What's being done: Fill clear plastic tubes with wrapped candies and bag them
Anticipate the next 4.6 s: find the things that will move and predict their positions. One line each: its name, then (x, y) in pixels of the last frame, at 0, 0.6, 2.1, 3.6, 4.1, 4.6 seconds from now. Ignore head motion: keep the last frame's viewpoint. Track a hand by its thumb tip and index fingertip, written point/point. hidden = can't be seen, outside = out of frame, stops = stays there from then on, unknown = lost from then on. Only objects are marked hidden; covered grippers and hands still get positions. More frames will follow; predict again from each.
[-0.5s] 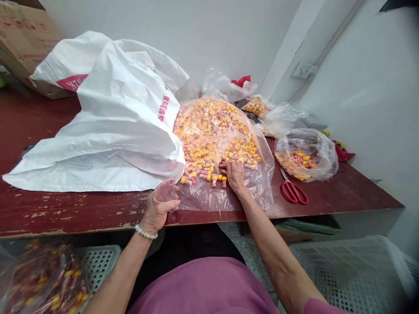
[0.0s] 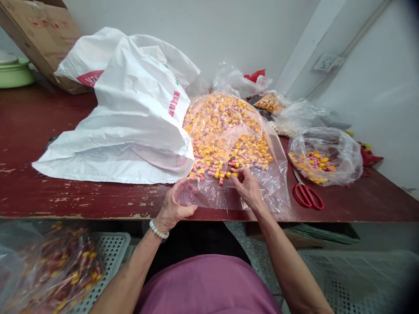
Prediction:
bunch of clear plastic tubes: (186, 194) (193, 201) (189, 193) (190, 194) (200, 196) (198, 199)
yellow and pink wrapped candy: (232, 174) (198, 188) (188, 185) hidden hidden hidden
yellow and pink wrapped candy: hidden hidden hidden (240, 168) (222, 174) (201, 193)
left hand: (199, 206)/(194, 180) (204, 215)/(203, 186) (196, 203)/(191, 181) (196, 204)/(192, 186) (204, 206)/(203, 187) (206, 207)/(204, 190)
right hand: (230, 175)/(231, 174) (204, 195)/(197, 192) (226, 177)/(222, 175) (241, 170)/(243, 166) (225, 177)/(224, 170) (189, 221)/(191, 203)

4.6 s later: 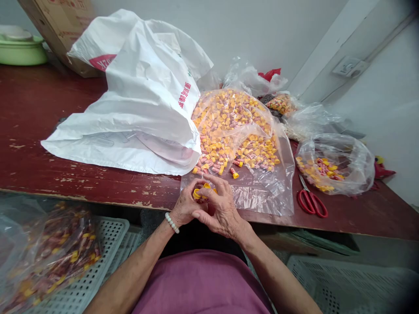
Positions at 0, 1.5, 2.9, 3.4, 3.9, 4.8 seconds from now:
bunch of clear plastic tubes: (203, 194) (196, 194) outside hidden hidden hidden
left hand: (209, 203)/(209, 185) (204, 208)/(206, 190) outside unknown
right hand: (193, 215)/(195, 197) (191, 219)/(198, 177) (131, 187)/(126, 169) (169, 137)/(169, 131) (153, 149)/(151, 142) (167, 160)/(166, 150)

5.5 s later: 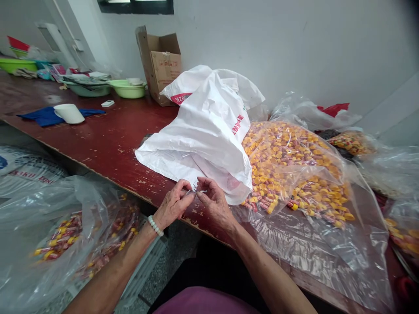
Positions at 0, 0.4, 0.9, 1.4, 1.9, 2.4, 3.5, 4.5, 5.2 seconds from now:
bunch of clear plastic tubes: (194, 186) (190, 195) (184, 193) (183, 186) (180, 182) (188, 188) (199, 191) (198, 195) (208, 210)
left hand: (195, 193)/(192, 191) (197, 200)/(195, 196) (187, 185)/(190, 185) (184, 178)/(187, 171) (188, 178)/(187, 175) (198, 184)/(196, 179) (213, 195)/(208, 189) (212, 198)/(205, 190) (216, 225)/(218, 212)
right hand: (198, 193)/(199, 180) (196, 192)/(197, 183) (199, 172)/(193, 173) (215, 149)/(219, 146) (204, 174)/(205, 168) (214, 177)/(212, 170) (204, 199)/(204, 183) (215, 200)/(214, 189) (222, 204)/(216, 192)

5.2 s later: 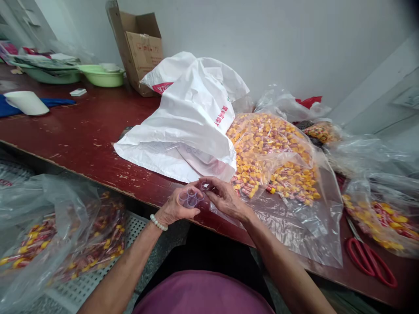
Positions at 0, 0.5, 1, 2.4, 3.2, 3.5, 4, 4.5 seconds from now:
bunch of clear plastic tubes: (191, 198) (199, 196) (213, 209) (221, 216) (224, 216) (227, 217) (226, 213) (221, 209)
yellow and pink wrapped candy: hidden hidden hidden hidden (257, 208) (252, 216) (236, 211) (230, 205)
left hand: (200, 211)/(201, 199) (210, 206)/(207, 195) (219, 216)/(225, 207) (229, 228)/(233, 219) (233, 227)/(235, 218) (234, 228)/(238, 218) (232, 224)/(230, 214) (231, 219)/(227, 209)
right hand: (205, 191)/(199, 180) (273, 194)/(268, 190) (276, 189)/(275, 184) (274, 190)/(271, 189) (263, 207)/(262, 207) (253, 218)/(249, 211) (258, 222)/(246, 213) (254, 186)/(254, 186)

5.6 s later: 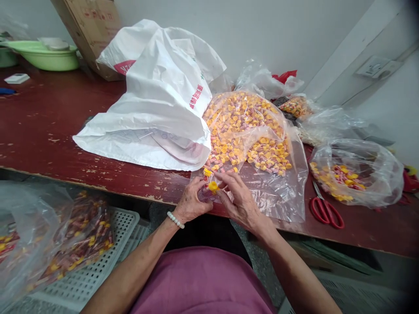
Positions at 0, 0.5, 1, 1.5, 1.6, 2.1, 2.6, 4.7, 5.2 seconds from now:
bunch of clear plastic tubes: (207, 191) (200, 187) (201, 186) (201, 186) (204, 188) (207, 190) (196, 186) (186, 197) (138, 206)
yellow and pink wrapped candy: (215, 188) (208, 184) (208, 183) (208, 184) (212, 186) (215, 187) (203, 183) hidden hidden
yellow and pink wrapped candy: hidden hidden hidden (247, 176) (232, 183) (211, 192) (197, 188) hidden hidden
left hand: (209, 201)/(215, 188) (204, 195)/(204, 188) (204, 194)/(205, 187) (203, 195)/(204, 189) (206, 196)/(208, 189) (210, 198)/(211, 190) (205, 196)/(201, 189) (201, 212)/(197, 206) (152, 217)/(153, 204)
right hand: (223, 190)/(214, 177) (245, 178)/(237, 172) (227, 174)/(227, 167) (245, 178)/(245, 174) (237, 187)/(233, 179) (225, 193)/(217, 184) (242, 174)/(240, 171) (188, 211)/(179, 190) (146, 221)/(135, 195)

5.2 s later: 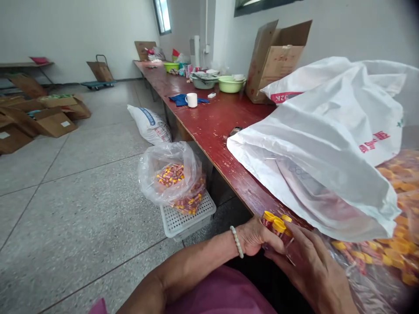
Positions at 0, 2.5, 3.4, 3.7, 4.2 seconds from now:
left hand: (292, 255)/(291, 241) (284, 148)/(276, 148) (272, 164)/(277, 156) (261, 163)/(269, 157) (256, 169)/(268, 167)
right hand: (275, 248)/(286, 220) (305, 164)/(309, 159) (304, 188)/(295, 180) (299, 187)/(291, 174) (294, 184)/(291, 178)

